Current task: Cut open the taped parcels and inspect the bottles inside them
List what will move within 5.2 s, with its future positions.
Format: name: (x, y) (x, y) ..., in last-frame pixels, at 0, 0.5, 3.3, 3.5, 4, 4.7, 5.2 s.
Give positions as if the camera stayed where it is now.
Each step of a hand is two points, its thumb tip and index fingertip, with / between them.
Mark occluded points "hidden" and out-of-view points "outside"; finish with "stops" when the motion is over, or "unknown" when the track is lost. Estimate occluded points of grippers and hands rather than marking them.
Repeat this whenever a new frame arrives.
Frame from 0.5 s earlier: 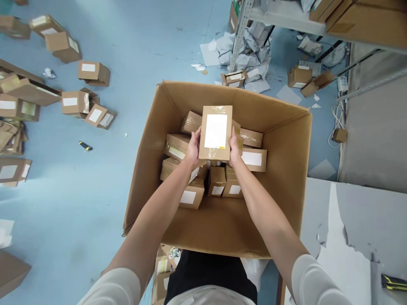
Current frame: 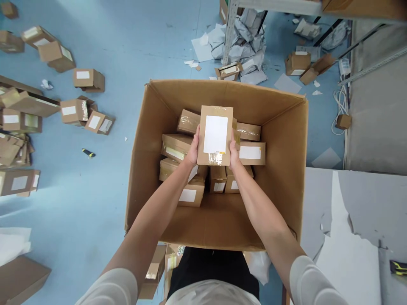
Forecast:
small taped cardboard parcel with white labels: (215, 136) (264, 209) outside outside outside outside outside
left hand: (195, 133)/(205, 125) (210, 173)/(223, 150) outside outside outside outside/(353, 304) outside/(341, 296)

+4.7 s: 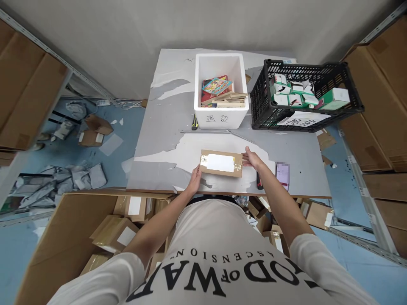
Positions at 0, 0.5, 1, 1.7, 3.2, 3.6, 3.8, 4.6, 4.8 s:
left hand: (201, 170)/(201, 164) (205, 173)/(204, 165) (204, 168)/(202, 171) (197, 168)/(198, 168) (203, 164)/(201, 171) (203, 177)/(202, 171) (205, 176)/(205, 173) (203, 166)/(201, 171) (202, 166)/(201, 170)
right hand: (246, 147)/(240, 154) (234, 177)/(236, 166) (238, 169)/(236, 171) (243, 173)/(239, 171) (239, 167)/(239, 170) (238, 180)/(238, 170) (236, 178)/(237, 172) (237, 170)/(239, 174) (238, 170)/(238, 174)

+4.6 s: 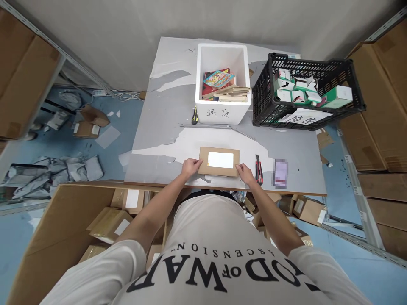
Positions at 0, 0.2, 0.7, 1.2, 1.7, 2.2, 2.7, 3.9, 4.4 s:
left hand: (202, 161)/(200, 166) (201, 160)/(200, 165) (201, 177)/(201, 168) (202, 171)/(202, 166) (203, 161)/(201, 165) (199, 163)/(200, 164) (201, 176)/(199, 163) (201, 160)/(201, 158) (203, 173)/(204, 168)
right hand: (236, 165)/(238, 170) (237, 166)/(237, 170) (236, 180)/(238, 166) unknown

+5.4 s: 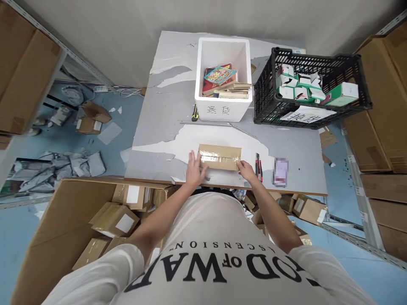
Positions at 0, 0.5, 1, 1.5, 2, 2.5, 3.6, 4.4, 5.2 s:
red and black utility knife: (259, 168) (259, 167) (221, 153) (210, 155) (250, 161) (257, 166) (252, 183) (244, 170) (233, 133)
left hand: (207, 166)/(203, 156) (215, 177)/(216, 165) (217, 179)/(217, 165) (216, 180)/(216, 165) (216, 180)/(217, 166) (215, 174)/(216, 161) (216, 171)/(215, 146) (201, 147)/(202, 146) (210, 173)/(207, 173)
right hand: (236, 162)/(235, 166) (257, 170)/(260, 169) (227, 158)/(222, 148) (217, 162)/(207, 155) (260, 163)/(245, 158) (261, 171)/(260, 160) (255, 190)/(251, 179) (244, 169)/(243, 167) (229, 132)/(232, 133)

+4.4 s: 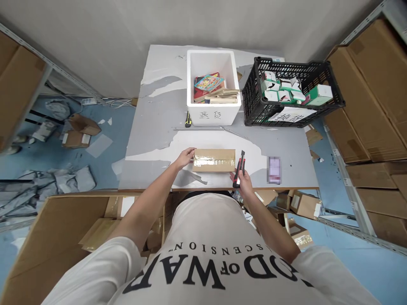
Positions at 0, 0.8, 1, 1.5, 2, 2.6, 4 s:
red and black utility knife: (239, 169) (221, 135) (224, 135) (231, 163) (236, 154) (227, 140) (242, 163)
left hand: (196, 151)/(196, 150) (206, 176)/(203, 176) (207, 177)/(203, 176) (206, 139)/(205, 134) (199, 143)/(198, 140) (191, 164)/(188, 161) (213, 170)/(209, 147)
right hand: (239, 168)/(238, 167) (222, 134)/(224, 136) (226, 136)/(227, 137) (237, 174)/(236, 173) (241, 159)/(240, 160) (232, 142)/(232, 143) (243, 178)/(241, 168)

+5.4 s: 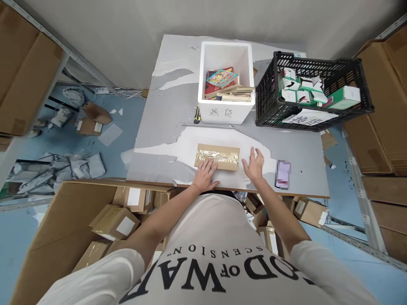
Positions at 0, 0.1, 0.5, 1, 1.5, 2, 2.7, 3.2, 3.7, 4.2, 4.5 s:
left hand: (219, 182)/(217, 164) (219, 183)/(217, 164) (218, 185)/(217, 164) (217, 186)/(218, 165) (202, 173)/(203, 145) (200, 168)/(202, 146) (202, 167)/(202, 145) (196, 166)/(202, 146) (215, 164)/(211, 164) (209, 172)/(198, 146) (208, 158)/(209, 148)
right hand: (243, 160)/(250, 148) (227, 160)/(229, 144) (224, 152)/(219, 148) (222, 137)/(227, 138) (221, 154)/(217, 147) (210, 168)/(211, 164) (235, 166)/(231, 162) (235, 178)/(228, 175) (228, 160)/(227, 163) (231, 168)/(235, 156) (233, 155)/(229, 153)

